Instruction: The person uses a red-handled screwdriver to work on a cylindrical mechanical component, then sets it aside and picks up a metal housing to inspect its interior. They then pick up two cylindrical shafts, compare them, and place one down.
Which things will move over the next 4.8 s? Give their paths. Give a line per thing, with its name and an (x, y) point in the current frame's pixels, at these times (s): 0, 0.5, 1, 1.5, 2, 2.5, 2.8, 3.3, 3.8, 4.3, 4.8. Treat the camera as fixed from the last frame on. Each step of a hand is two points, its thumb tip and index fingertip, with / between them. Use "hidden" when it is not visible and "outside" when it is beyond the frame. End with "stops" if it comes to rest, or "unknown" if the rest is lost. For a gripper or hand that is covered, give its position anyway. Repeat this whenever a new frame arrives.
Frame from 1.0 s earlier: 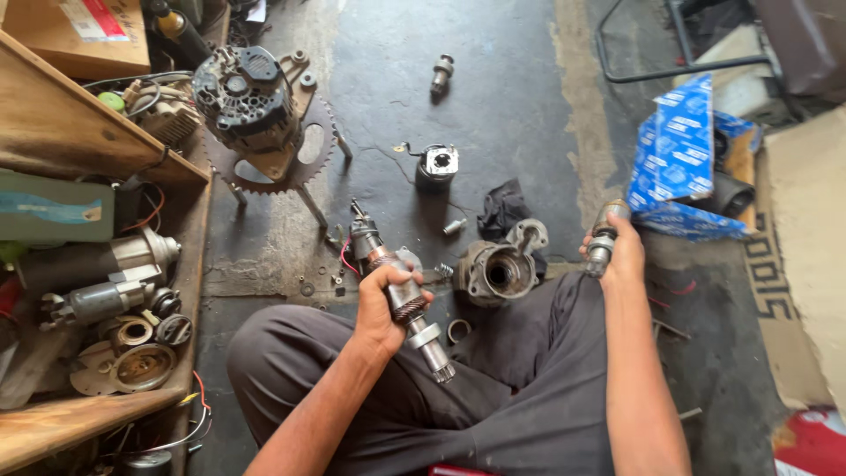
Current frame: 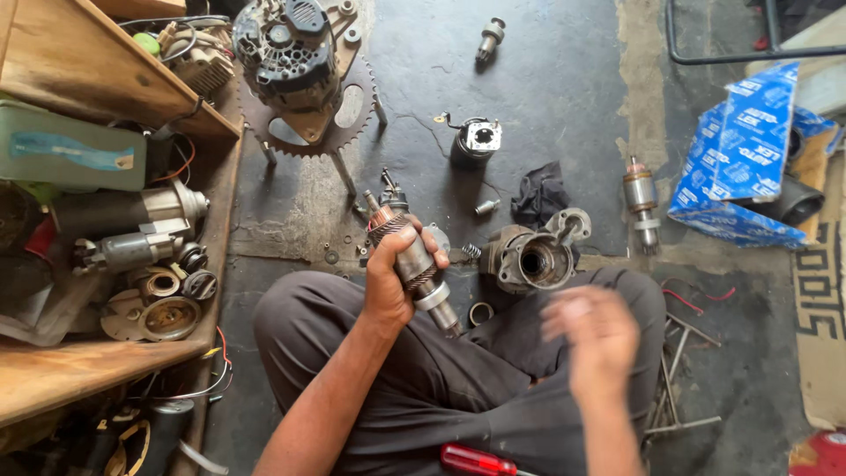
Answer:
starter armature with splined shaft: (412, 262) (463, 270) (387, 256) (334, 278) (461, 271) (447, 281) (450, 284) (447, 282) (448, 281) (439, 284) (425, 277)
small thin washer: hidden hidden (443, 299) (447, 299) (511, 300) (456, 281) (459, 285) (454, 283) (454, 281) hidden hidden
left hand: (406, 232)/(415, 227) (454, 238)/(459, 237) (409, 253)/(393, 226) (365, 270)/(333, 252) (483, 274)/(465, 252) (471, 284)/(450, 257) (473, 289)/(455, 261) (472, 284)/(451, 259) (470, 282)/(451, 258) (459, 286)/(438, 258) (445, 271)/(424, 251)
right hand: (572, 302)/(567, 293) (503, 315)/(488, 304) (458, 313)/(461, 302) (438, 298)/(449, 286) (509, 314)/(515, 281) (456, 299)/(461, 265) (459, 305)/(464, 269) (459, 300)/(463, 265) (468, 303)/(474, 262) (378, 273)/(373, 259) (325, 253)/(331, 240)

